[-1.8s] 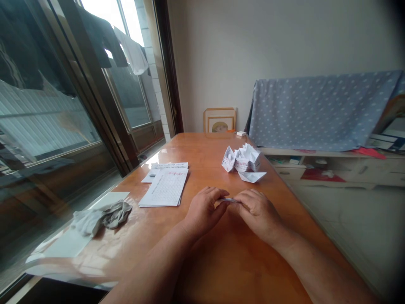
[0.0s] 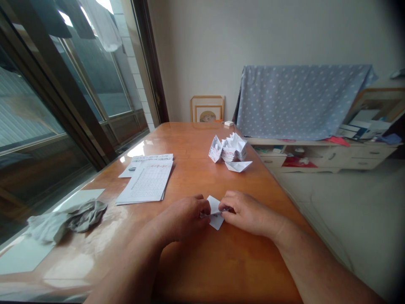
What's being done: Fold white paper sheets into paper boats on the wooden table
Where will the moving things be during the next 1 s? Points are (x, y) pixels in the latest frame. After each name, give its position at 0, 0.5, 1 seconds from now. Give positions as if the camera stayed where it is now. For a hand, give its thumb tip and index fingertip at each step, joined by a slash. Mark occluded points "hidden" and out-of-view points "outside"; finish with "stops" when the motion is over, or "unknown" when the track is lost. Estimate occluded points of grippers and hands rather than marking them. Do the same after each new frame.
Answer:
left hand: (205, 219)/(208, 220) (204, 207)/(203, 212) (203, 205)/(202, 205)
right hand: (225, 213)/(221, 215) (222, 206)/(221, 210) (220, 202)/(225, 207)

